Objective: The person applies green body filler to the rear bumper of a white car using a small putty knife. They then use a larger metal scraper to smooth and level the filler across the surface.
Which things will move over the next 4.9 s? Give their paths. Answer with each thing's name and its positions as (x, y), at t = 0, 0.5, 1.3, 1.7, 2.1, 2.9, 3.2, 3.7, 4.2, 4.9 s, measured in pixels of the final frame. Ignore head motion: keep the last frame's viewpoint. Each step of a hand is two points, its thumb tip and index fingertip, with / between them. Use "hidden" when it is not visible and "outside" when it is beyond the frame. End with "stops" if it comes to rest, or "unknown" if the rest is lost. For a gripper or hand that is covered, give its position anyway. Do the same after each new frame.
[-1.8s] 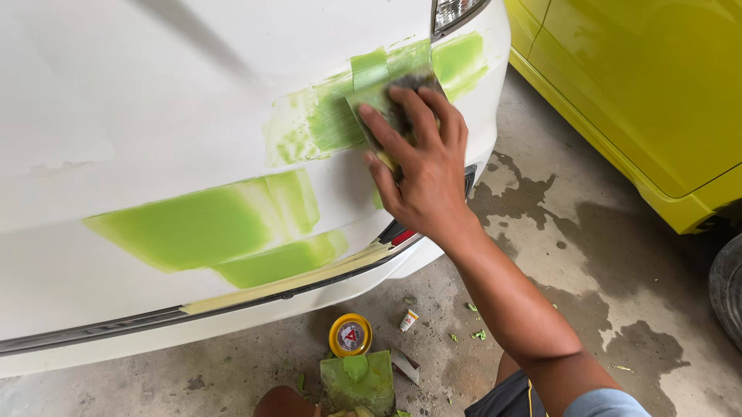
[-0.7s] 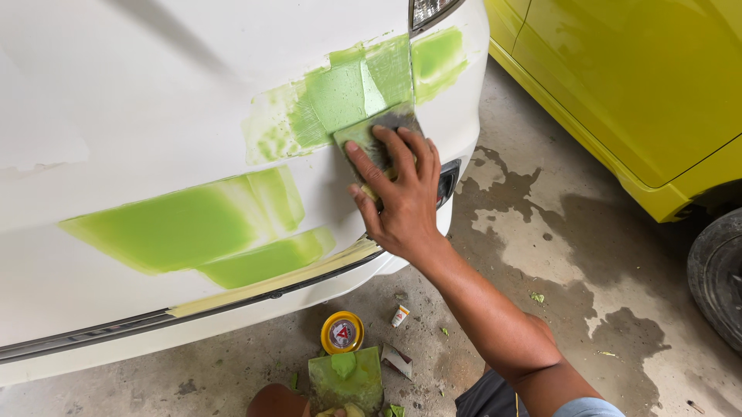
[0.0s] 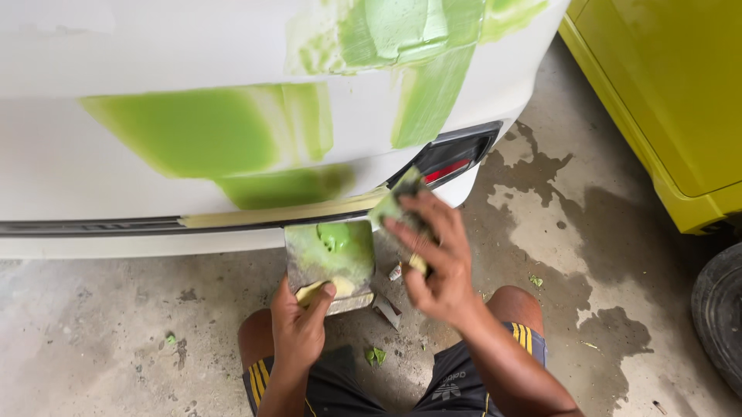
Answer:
dark-stained metal putty scraper: (406, 211) (410, 185) (410, 1) (411, 61) (440, 81) (428, 93) (414, 110) (413, 214) (411, 232) outside
metal scraper with green filler blob: (330, 264) (312, 255) (302, 277) (306, 278) (308, 280) (314, 281) (312, 276) (369, 259) (349, 235) (298, 274)
left hand: (333, 286)/(321, 260) (316, 279)/(301, 253) (305, 301)/(284, 279) (308, 300)/(290, 283) (310, 303)/(287, 279) (315, 302)/(296, 280) (313, 298)/(297, 274) (354, 283)/(348, 247) (350, 263)/(342, 234) (304, 298)/(277, 279)
right hand: (407, 260)/(390, 221) (413, 222)/(388, 182) (369, 53)/(367, 0) (377, 110)/(371, 62) (414, 120)/(410, 77) (407, 139)/(395, 92) (397, 156)/(384, 114) (437, 233)/(409, 219) (419, 284)/(388, 253) (419, 45)/outside

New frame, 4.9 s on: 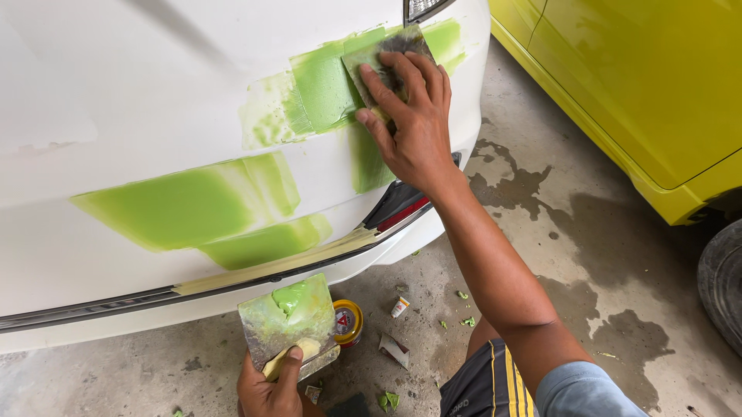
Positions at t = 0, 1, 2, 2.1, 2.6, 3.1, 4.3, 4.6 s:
dark-stained metal putty scraper: (386, 65) (409, 50) (398, 55) (397, 64) (403, 106) (397, 128) (398, 244) (414, 79)
metal scraper with green filler blob: (290, 324) (299, 322) (308, 320) (307, 319) (310, 321) (308, 317) (331, 278) (304, 307)
left hand: (297, 348)/(271, 332) (306, 344)/(279, 330) (312, 343)/(290, 324) (311, 345)/(290, 323) (313, 345)/(289, 324) (313, 341)/(287, 323) (338, 310)/(317, 281) (316, 333)/(286, 316)
right hand: (360, 108)/(363, 70) (389, 97)/(389, 56) (369, 99)/(371, 61) (370, 108)/(371, 71) (377, 149)/(379, 116) (375, 171)/(376, 137) (406, 283)/(391, 258) (400, 124)/(397, 81)

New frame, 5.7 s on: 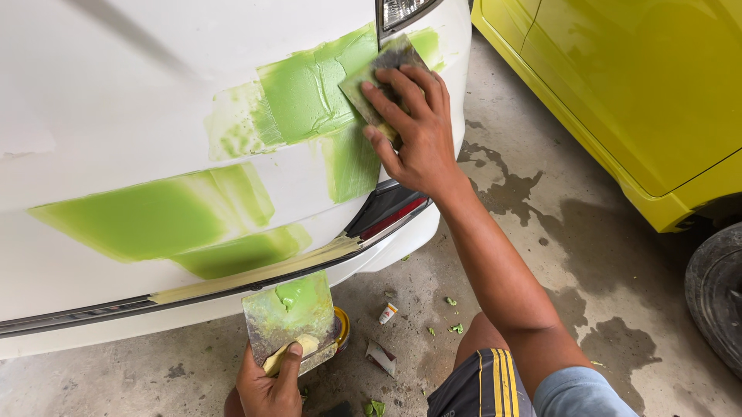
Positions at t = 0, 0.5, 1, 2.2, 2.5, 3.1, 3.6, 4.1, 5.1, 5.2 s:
dark-stained metal putty scraper: (384, 78) (401, 84) (384, 70) (391, 111) (393, 127) (383, 126) (379, 141) (356, 202) (368, 232) (370, 149)
metal scraper with green filler blob: (290, 320) (290, 324) (297, 324) (298, 329) (296, 327) (291, 331) (286, 331) (293, 332) (263, 309) (262, 318)
left hand: (296, 345)/(272, 326) (295, 350)/(272, 329) (300, 350)/(281, 325) (301, 353)/(283, 330) (299, 352)/(281, 329) (295, 357)/(273, 337) (289, 355)/(265, 334) (290, 356)/(269, 326) (271, 339)/(250, 319) (272, 346)/(228, 334)
right hand: (369, 126)/(364, 88) (392, 137)/(384, 96) (364, 113)/(364, 76) (373, 156)/(372, 120) (372, 167)/(373, 133) (362, 169)/(366, 134) (353, 180)/(359, 145) (350, 238)/(345, 201) (366, 276)/(357, 236) (351, 197)/(355, 156)

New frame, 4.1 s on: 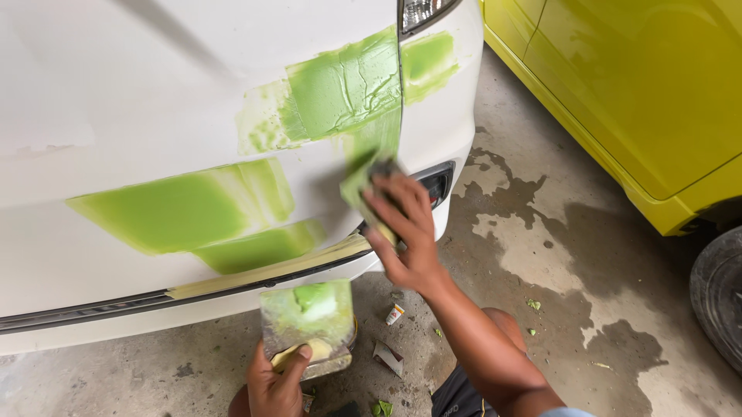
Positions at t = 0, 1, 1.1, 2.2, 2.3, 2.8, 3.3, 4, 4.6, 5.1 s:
dark-stained metal putty scraper: (376, 195) (388, 222) (392, 142) (330, 80) (336, 90) (373, 66) (393, 54) (370, 78) (330, 85) (337, 139)
metal scraper with green filler blob: (307, 324) (280, 300) (278, 310) (281, 318) (279, 316) (286, 316) (292, 315) (290, 318) (289, 321) (283, 326)
left hand: (305, 348)/(283, 319) (289, 329)/(267, 310) (288, 337)/(244, 326) (290, 342)/(261, 324) (286, 342)/(265, 326) (296, 340)/(267, 325) (300, 340)/(270, 323) (296, 342)/(270, 322) (292, 344)/(275, 321) (288, 351)/(261, 328)
right hand: (369, 229)/(365, 193) (387, 264)/(378, 226) (373, 188)/(377, 149) (298, 123)/(305, 82) (305, 130)/(312, 91) (346, 105)/(353, 68) (369, 92)/(374, 52) (344, 115)/(347, 78) (298, 126)/(299, 87) (305, 177)/(311, 141)

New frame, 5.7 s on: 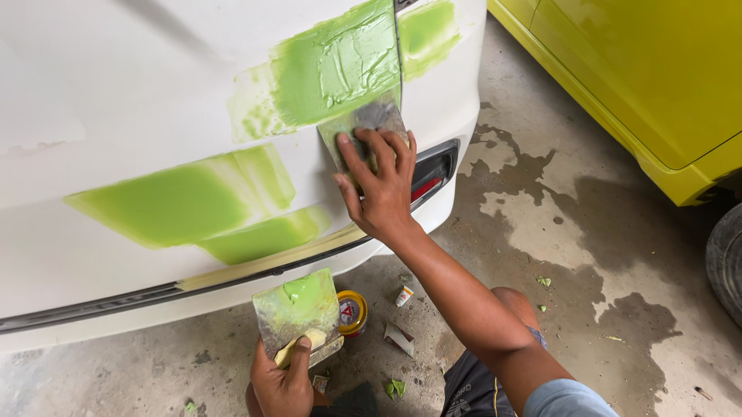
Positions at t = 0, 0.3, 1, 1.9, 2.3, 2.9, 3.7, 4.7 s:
dark-stained metal putty scraper: (363, 133) (391, 117) (409, 90) (421, 99) (389, 127) (369, 148) (455, 260) (416, 254)
metal scraper with green filler blob: (297, 315) (304, 314) (315, 311) (320, 311) (313, 313) (310, 313) (374, 302) (365, 283)
left hand: (306, 338)/(278, 321) (314, 338)/(283, 318) (321, 336)/(293, 316) (325, 333)/(301, 313) (319, 335)/(293, 314) (312, 335)/(293, 313) (364, 321)/(355, 289) (368, 312)/(347, 283)
right hand: (337, 172)/(341, 140) (368, 159)/(371, 126) (396, 136)/(391, 99) (405, 146)/(405, 110) (366, 170)/(368, 138) (345, 184)/(347, 153) (493, 252)/(460, 251) (419, 251)/(416, 256)

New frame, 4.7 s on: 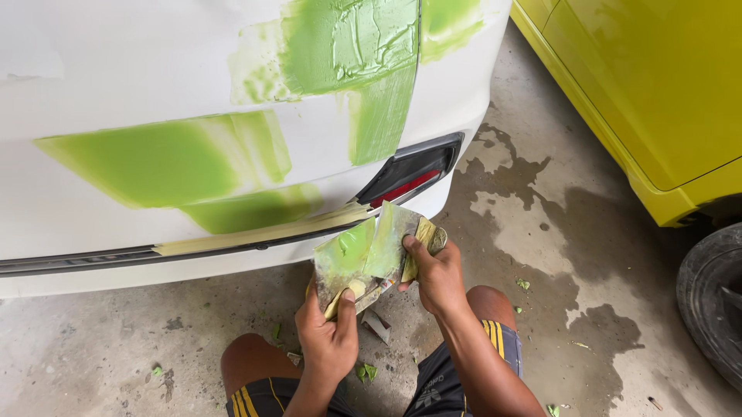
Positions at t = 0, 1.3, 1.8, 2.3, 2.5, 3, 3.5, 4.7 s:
dark-stained metal putty scraper: (402, 241) (407, 286) (409, 255) (400, 276) (416, 266) (456, 250) (386, 304) (341, 276)
metal scraper with green filler blob: (348, 264) (359, 308) (350, 307) (350, 298) (370, 310) (381, 312) (257, 369) (339, 294)
left hand: (347, 293)/(329, 262) (340, 318)/(351, 303) (332, 322)/(340, 298) (342, 310)/(347, 292) (348, 323)/(355, 305) (358, 325)/(365, 299) (245, 384)/(231, 364) (190, 371)/(202, 361)
right hand: (406, 237)/(401, 243) (406, 274)/(401, 266) (418, 252)/(416, 248) (432, 302)/(404, 297) (443, 283)/(419, 281) (467, 249)/(471, 258) (388, 311)/(389, 311) (356, 355)/(364, 363)

